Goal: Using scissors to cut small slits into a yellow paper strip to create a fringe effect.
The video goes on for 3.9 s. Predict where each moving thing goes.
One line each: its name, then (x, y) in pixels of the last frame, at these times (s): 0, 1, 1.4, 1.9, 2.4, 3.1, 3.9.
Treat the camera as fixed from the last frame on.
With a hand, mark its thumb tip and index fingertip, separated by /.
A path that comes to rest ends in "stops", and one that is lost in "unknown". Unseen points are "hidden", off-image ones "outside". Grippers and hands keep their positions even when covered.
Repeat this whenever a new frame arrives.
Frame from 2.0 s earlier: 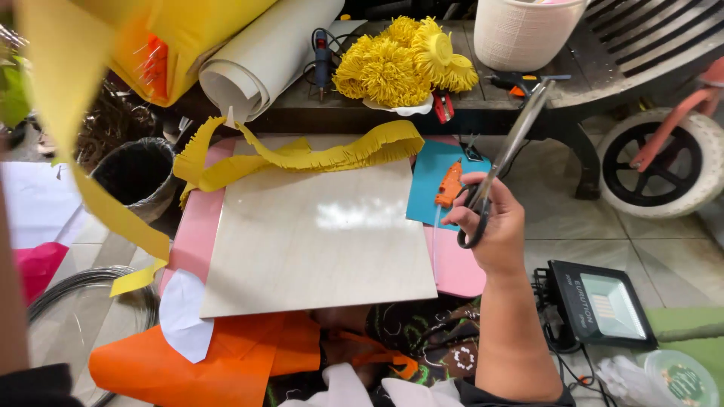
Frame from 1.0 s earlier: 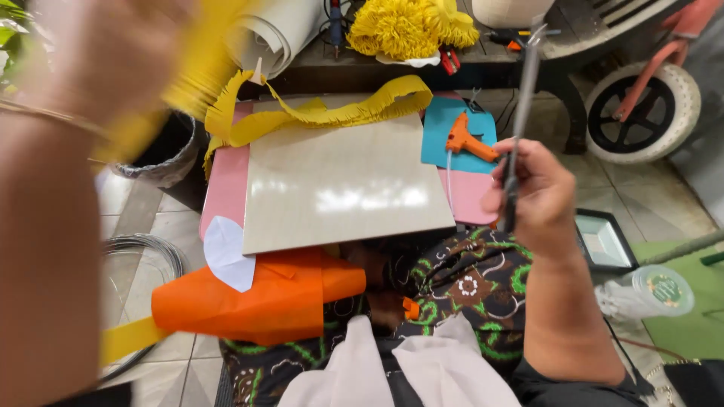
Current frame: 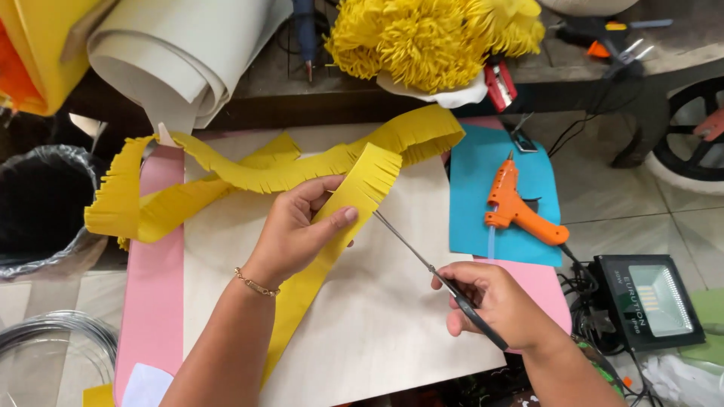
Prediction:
black-handled scissors: (439, 276) (425, 295) (427, 296) (425, 299) (423, 335) (439, 358) (435, 347)
yellow paper strip with fringed edge: (331, 232) (337, 242) (342, 244) (339, 247) (332, 290) (342, 324) (342, 310)
left hand: (355, 212)/(357, 184) (349, 249)/(351, 211) (354, 253)/(352, 213) (353, 253)/(350, 213) (352, 301)/(342, 257) (370, 334)/(352, 287) (368, 320)/(350, 277)
right hand: (436, 321)/(434, 288) (430, 337)/(423, 304) (421, 354)/(427, 307) (435, 351)/(425, 311) (440, 377)/(426, 349) outside/(442, 371) outside/(438, 363)

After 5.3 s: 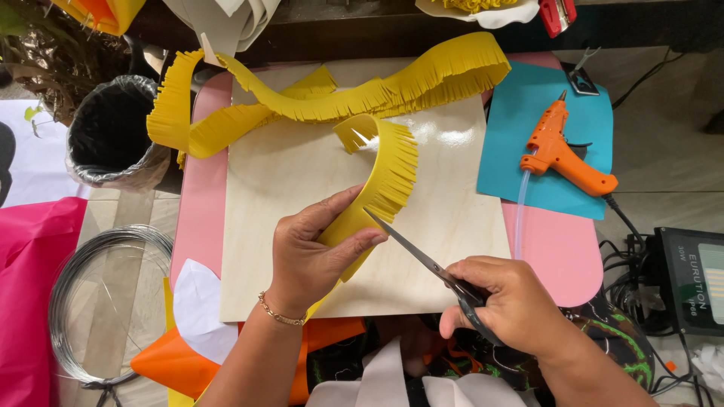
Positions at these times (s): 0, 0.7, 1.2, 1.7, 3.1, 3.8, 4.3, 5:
left hand: (380, 238)/(363, 192) (387, 242)/(362, 187) (377, 234)/(351, 180) (389, 243)/(362, 186) (378, 231)/(367, 181) (381, 230)/(368, 181) (382, 229)/(373, 183) (373, 222)/(354, 174)
right hand: (432, 329)/(450, 297) (436, 337)/(450, 294) (437, 331)/(451, 291) (437, 339)/(450, 294) (439, 326)/(456, 295) (436, 328)/(449, 288) (451, 316)/(457, 290) (451, 332)/(451, 288)

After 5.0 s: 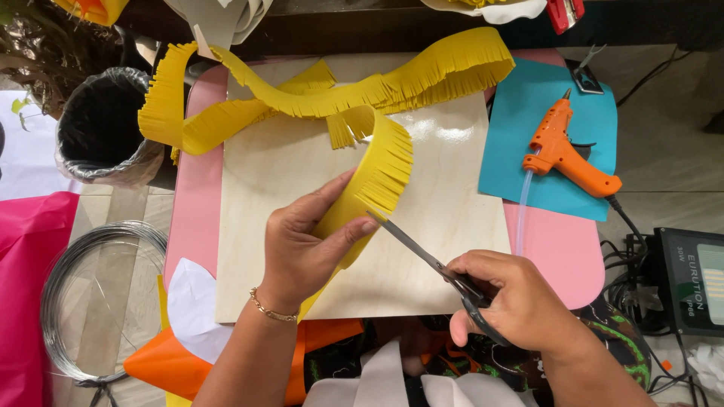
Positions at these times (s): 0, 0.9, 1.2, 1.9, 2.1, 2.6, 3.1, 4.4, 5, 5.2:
black-handled scissors: (451, 277) (448, 273) (447, 273) (448, 272) (443, 267) (437, 261) (438, 261) (440, 264) (445, 259) (445, 255)
yellow paper strip with fringed edge: (344, 213) (341, 207) (351, 214) (356, 213) (346, 198) (357, 192) (345, 184) (351, 191) (362, 186) (355, 181)
left hand: (373, 223)/(353, 173) (373, 222)/(349, 163) (384, 230)/(364, 173) (387, 232)/(370, 174) (375, 218)/(354, 159) (387, 216)/(368, 156) (362, 202)/(346, 148) (369, 201)/(360, 143) (383, 198)/(377, 141) (372, 186)/(360, 132)
right hand: (450, 334)/(450, 290) (452, 332)/(448, 289) (440, 334)/(450, 289) (444, 312)/(450, 288) (451, 323)/(443, 281) (431, 309)/(440, 276) (434, 320)/(442, 278) (432, 322)/(440, 274) (433, 305)/(443, 270) (438, 315)/(446, 266)

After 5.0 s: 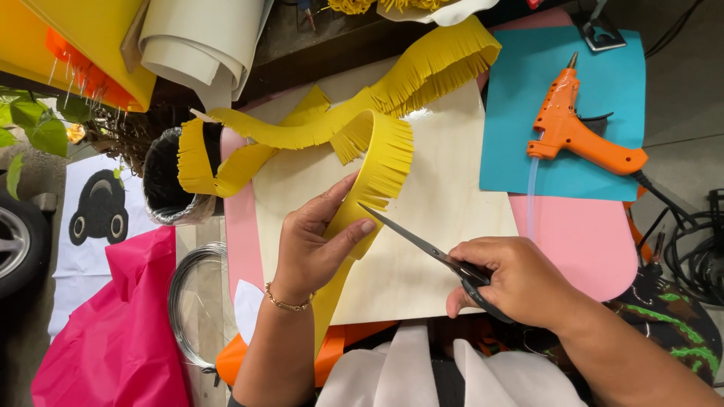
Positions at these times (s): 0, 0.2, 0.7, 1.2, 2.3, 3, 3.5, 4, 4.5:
left hand: (368, 222)/(355, 170) (355, 214)/(338, 165) (372, 228)/(354, 178) (359, 227)/(334, 174) (374, 235)/(351, 179) (370, 231)/(349, 179) (371, 226)/(350, 175) (376, 229)/(354, 178) (361, 225)/(332, 175)
right hand: (440, 309)/(450, 273) (445, 319)/(452, 269) (442, 315)/(450, 276) (445, 329)/(452, 275) (443, 322)/(450, 272) (446, 324)/(452, 271) (450, 317)/(459, 276) stops

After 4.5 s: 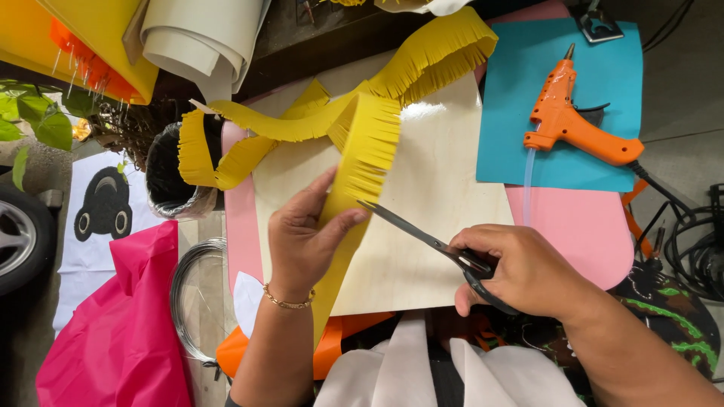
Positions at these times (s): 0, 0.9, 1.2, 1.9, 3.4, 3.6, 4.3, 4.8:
black-handled scissors: (449, 251) (448, 254) (450, 268) (438, 357) (457, 384) (464, 376) (453, 337) (434, 365)
yellow paper strip with fringed edge: (342, 207) (335, 206) (337, 224) (321, 303) (327, 336) (343, 320) (344, 285) (330, 317)
left hand: (357, 214)/(329, 165) (349, 215)/(321, 167) (356, 233)/(331, 179) (345, 316)/(323, 259) (342, 348)/(323, 291) (364, 331)/(345, 274) (360, 296)/(345, 250) (350, 327)/(334, 276)
right hand: (446, 311)/(455, 262) (446, 314)/(456, 265) (444, 331)/(452, 279) outside/(438, 366) outside/(457, 390) outside/(456, 376) (442, 400)/(457, 344) outside/(435, 370)

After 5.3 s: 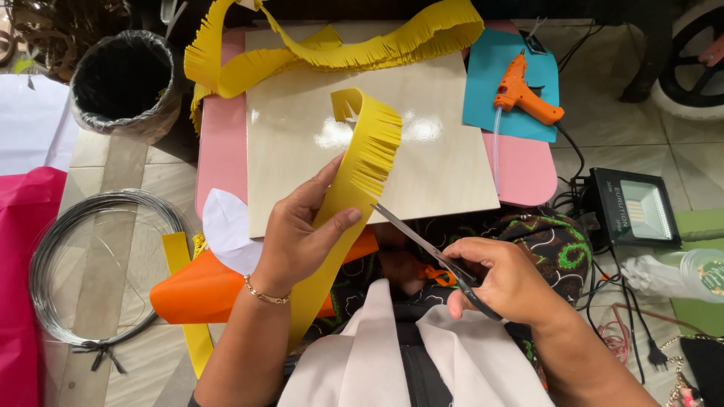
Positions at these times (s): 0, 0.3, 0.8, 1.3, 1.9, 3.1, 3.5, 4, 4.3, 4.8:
black-handled scissors: (442, 258) (442, 260) (437, 256) (436, 255) (439, 257) (444, 244) (446, 242) (447, 240) (445, 238) (448, 243)
yellow paper strip with fringed edge: (344, 203) (349, 217) (349, 215) (348, 212) (338, 207) (359, 200) (365, 199) (365, 195) (366, 197) (353, 191)
left hand: (358, 209)/(342, 153) (369, 226)/(357, 167) (365, 228)/(351, 169) (370, 222)/(354, 163) (356, 209)/(338, 153) (383, 206)/(369, 150) (385, 205)/(371, 149) (390, 201)/(374, 146) (389, 204)/(375, 148) (373, 196)/(355, 142)
right hand: (435, 313)/(444, 267) (433, 317)/(441, 269) (429, 302)/(440, 270) (431, 310)/(438, 264) (435, 315)/(440, 267) (436, 299)/(442, 252) (436, 288)/(445, 254) (444, 296)/(447, 252) (437, 289)/(445, 252) (449, 300)/(451, 255)

